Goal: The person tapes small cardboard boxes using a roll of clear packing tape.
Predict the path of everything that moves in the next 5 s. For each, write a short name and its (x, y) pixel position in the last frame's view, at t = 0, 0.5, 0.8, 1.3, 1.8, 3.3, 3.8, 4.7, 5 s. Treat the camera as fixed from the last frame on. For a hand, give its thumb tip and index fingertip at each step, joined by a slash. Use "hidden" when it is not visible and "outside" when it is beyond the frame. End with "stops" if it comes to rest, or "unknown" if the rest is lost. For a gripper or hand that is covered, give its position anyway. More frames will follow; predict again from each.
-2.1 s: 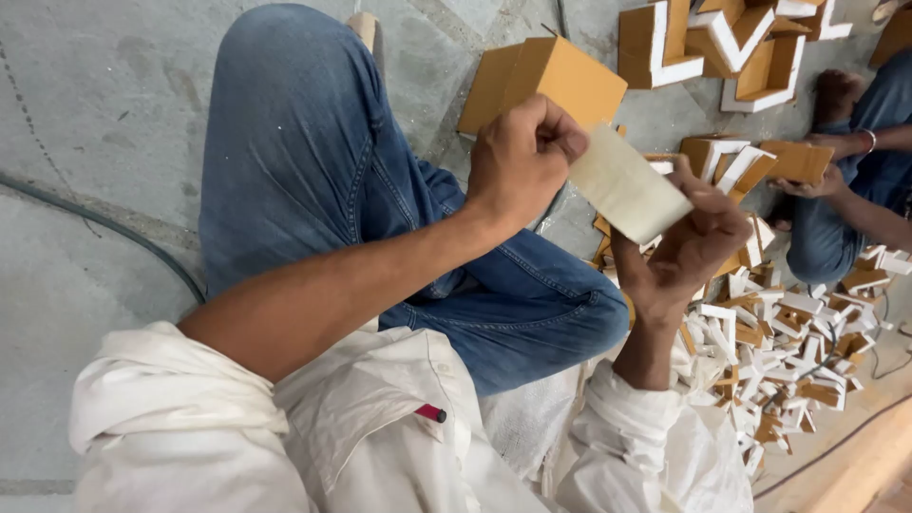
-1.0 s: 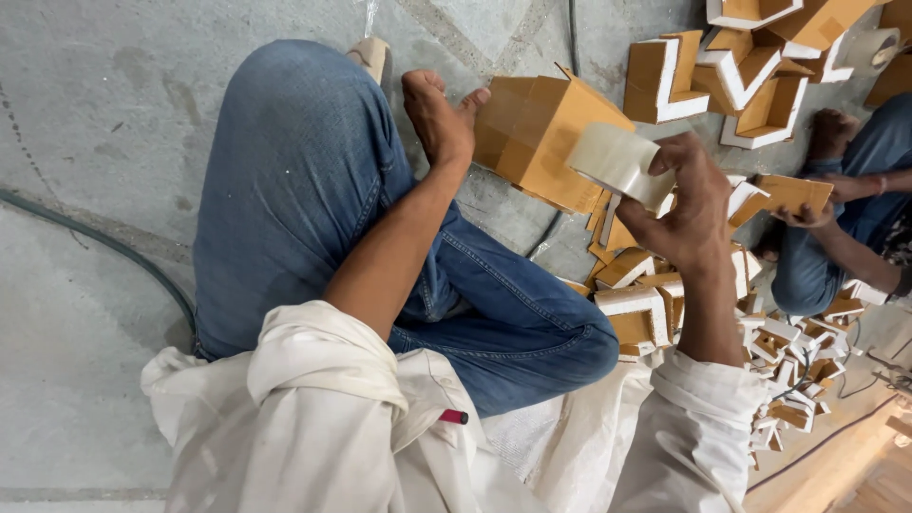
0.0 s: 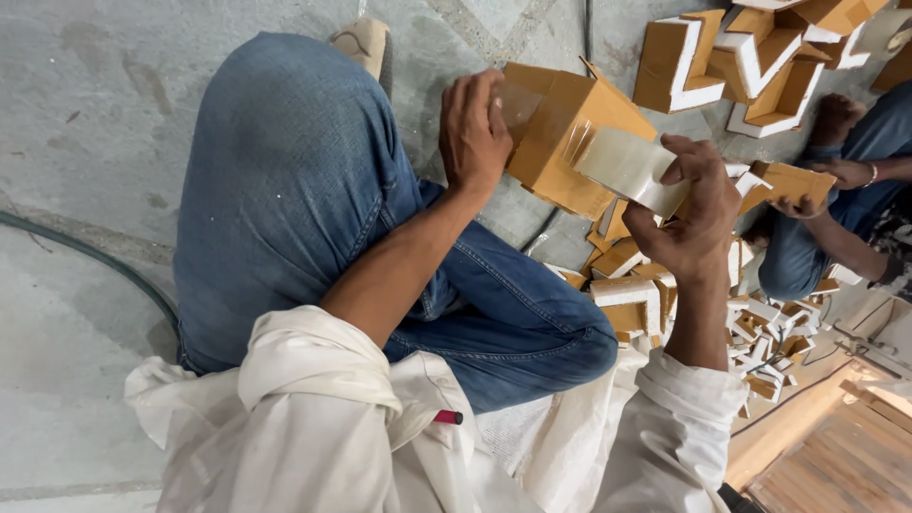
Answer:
roll of clear packing tape: (633, 171) (629, 172) (630, 162) (631, 162) (635, 162) (634, 169) (646, 196) (634, 197) (631, 200)
left hand: (496, 103)/(499, 77) (508, 97)/(500, 71) (540, 115)/(541, 64) (545, 179)/(522, 93) (542, 130)/(512, 74) (576, 181)/(595, 122) (554, 167)/(601, 123) (615, 122)/(621, 112) (617, 116)/(619, 86)
right hand: (642, 206)/(674, 171) (642, 204)/(673, 170) (643, 196)/(679, 168) (640, 190)/(677, 167) (642, 188)/(682, 173) (617, 170)/(627, 111) (609, 168)/(634, 126) (611, 157)/(618, 137) (618, 154)/(621, 149)

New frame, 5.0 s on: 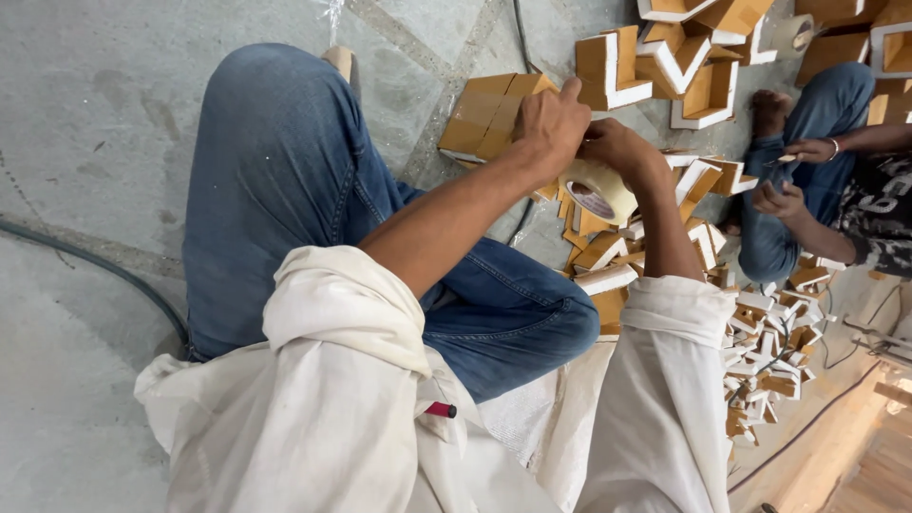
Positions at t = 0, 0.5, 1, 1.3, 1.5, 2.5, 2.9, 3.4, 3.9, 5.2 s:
roll of clear packing tape: (598, 192) (600, 196) (602, 195) (598, 197) (598, 196) (581, 250) (579, 263) (581, 261) (578, 242) (578, 220)
left hand: (569, 116)/(566, 91) (562, 129)/(570, 126) (563, 143)/(570, 139) (564, 136)/(572, 135) (567, 140)/(573, 137) (564, 126)/(571, 126) (567, 149)/(573, 92) (568, 150)/(574, 100) (572, 129)/(592, 73) (550, 179)/(601, 96)
right hand: (578, 152)/(581, 148) (577, 154)/(576, 146) (575, 158)/(573, 155) (574, 156)/(573, 155) (575, 156)/(574, 157) (587, 223)/(579, 220) (593, 235)/(581, 234) (608, 237)/(598, 233) (619, 223)/(608, 218) (613, 201)/(615, 202)

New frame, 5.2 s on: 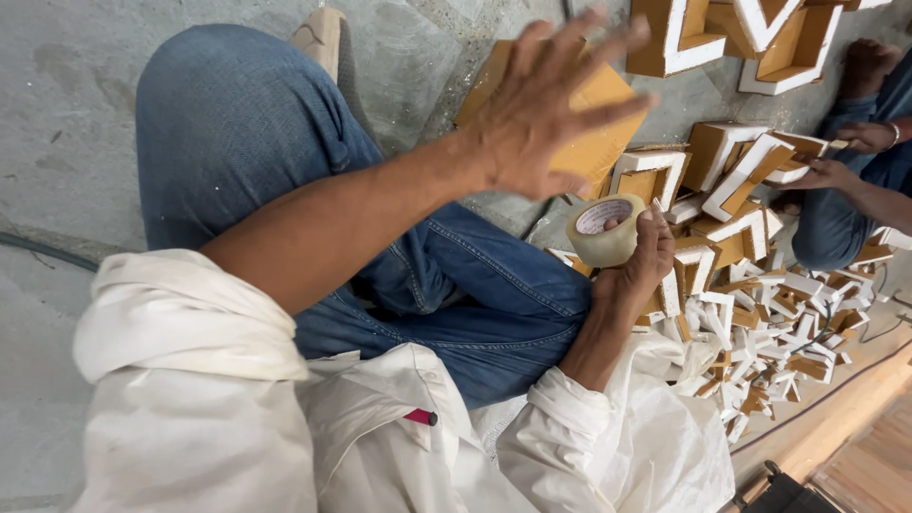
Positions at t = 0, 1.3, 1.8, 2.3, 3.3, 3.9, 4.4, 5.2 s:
roll of clear packing tape: (607, 229) (608, 229) (609, 225) (611, 230) (616, 226) (648, 220) (655, 108) (663, 111)
small brown cardboard box: (553, 114) (553, 121) (567, 120) (554, 88) (559, 70) (563, 72) (557, 69) (568, 69)
left hand: (578, 191)/(652, 101) (577, 187)/(559, 157) (574, 190)/(581, 173) (569, 153)/(565, 132) (596, 135)/(593, 124) (601, 136)/(593, 148) (584, 137)/(598, 126) (579, 130)/(559, 137)
right hand: (652, 213)/(655, 211) (645, 214)/(653, 210) (645, 211)/(653, 210) (646, 214)/(657, 212) (652, 214)/(663, 213) (675, 208)/(694, 206) (594, 110)/(629, 93) (602, 112)/(632, 95)

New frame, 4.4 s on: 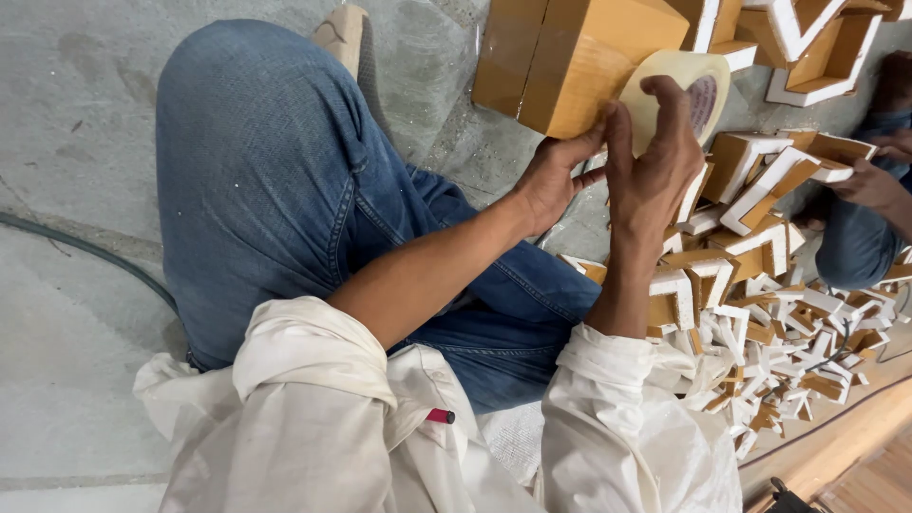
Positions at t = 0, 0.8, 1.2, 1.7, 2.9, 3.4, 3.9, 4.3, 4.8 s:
roll of clear packing tape: (677, 100) (688, 105) (650, 219) (563, 272) (589, 220) (586, 190) (579, 185) (581, 182) (535, 192)
small brown cardboard box: (573, 57) (587, 58) (597, 72) (610, 87) (610, 87) (610, 87) (610, 87) (610, 87) (599, 100)
left hand: (599, 130)/(613, 119) (595, 122)/(572, 129) (588, 132)/(565, 132) (596, 273)/(579, 235) (668, 103)/(660, 96) (647, 61)/(619, 48) (664, 90)/(641, 72) (577, 134)/(636, 115) (592, 158)/(619, 143)
right hand: (612, 101)/(649, 84) (619, 104)/(653, 86) (709, 214)/(703, 200) (594, 253)/(596, 235) (593, 216)/(595, 200) (594, 188)/(587, 175) (584, 179)/(578, 167) (569, 183)/(601, 170) (559, 162)/(580, 147)

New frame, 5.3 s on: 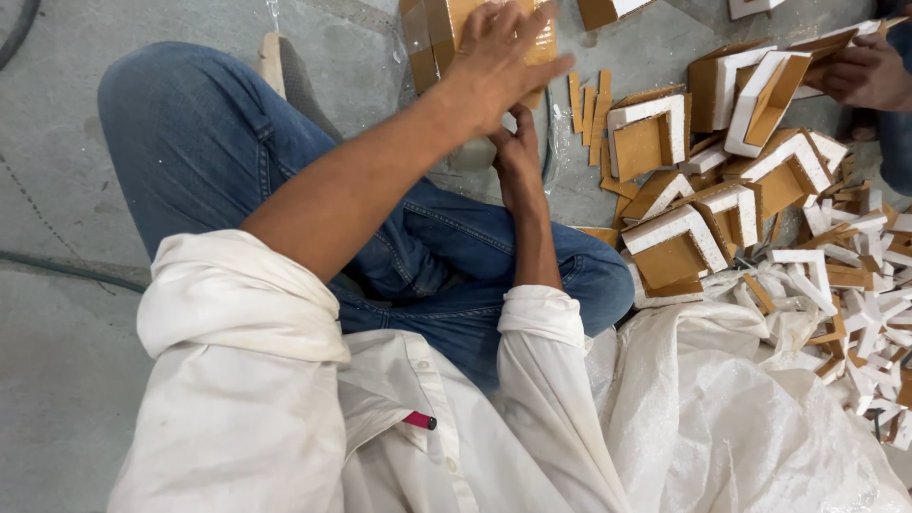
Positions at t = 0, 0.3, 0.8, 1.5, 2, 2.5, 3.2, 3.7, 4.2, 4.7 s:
roll of clear packing tape: (475, 152) (480, 133) (480, 133) (480, 133) (480, 133) (478, 135) hidden hidden (477, 132) hidden
small brown cardboard box: (476, 38) (474, 33) (476, 0) (481, 1) (477, 1) (479, 4) outside outside outside outside
left hand: (489, 118)/(549, 65) (476, 87)/(570, 19) (471, 89)/(574, 11) (471, 81)/(568, 11) (501, 55)/(572, 15) (489, 69)/(499, 59) (495, 80)/(539, 42) (490, 96)/(545, 44) (485, 74)/(513, 53) (498, 71)/(520, 39)
right hand: (490, 121)/(500, 95) (561, 95)/(535, 101) (554, 25)/(537, 23) (564, 2)/outside (586, 22)/(548, 19) (485, 101)/(495, 77) (481, 97)/(478, 80) (492, 87)/(495, 68) (493, 88)/(488, 72) (483, 92)/(479, 84)

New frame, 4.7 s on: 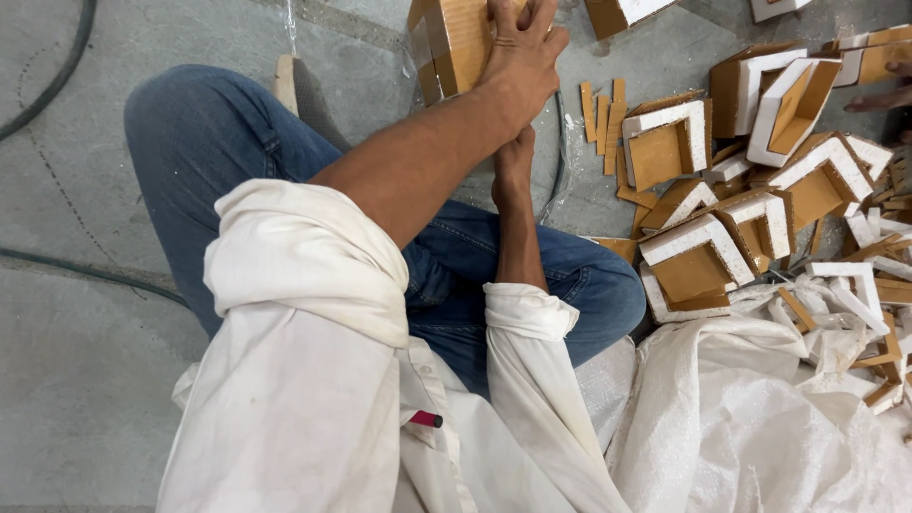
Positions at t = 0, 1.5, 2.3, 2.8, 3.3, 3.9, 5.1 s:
roll of clear packing tape: hidden (550, 188) (529, 196) (523, 199) (517, 202) (529, 196) (540, 194)
small brown cardboard box: (473, 40) (460, 64) (478, 61) (472, 61) (466, 61) (474, 73) (460, 83)
left hand: (506, 105)/(528, 73) (496, 78)/(517, 66) (520, 70)/(524, 31) unknown
right hand: (493, 123)/(489, 115) (577, 184)/(565, 175) (571, 183)/(559, 173) (568, 183)/(555, 174) (567, 185)/(556, 178) (585, 183)/(574, 175) (601, 184)/(591, 169)

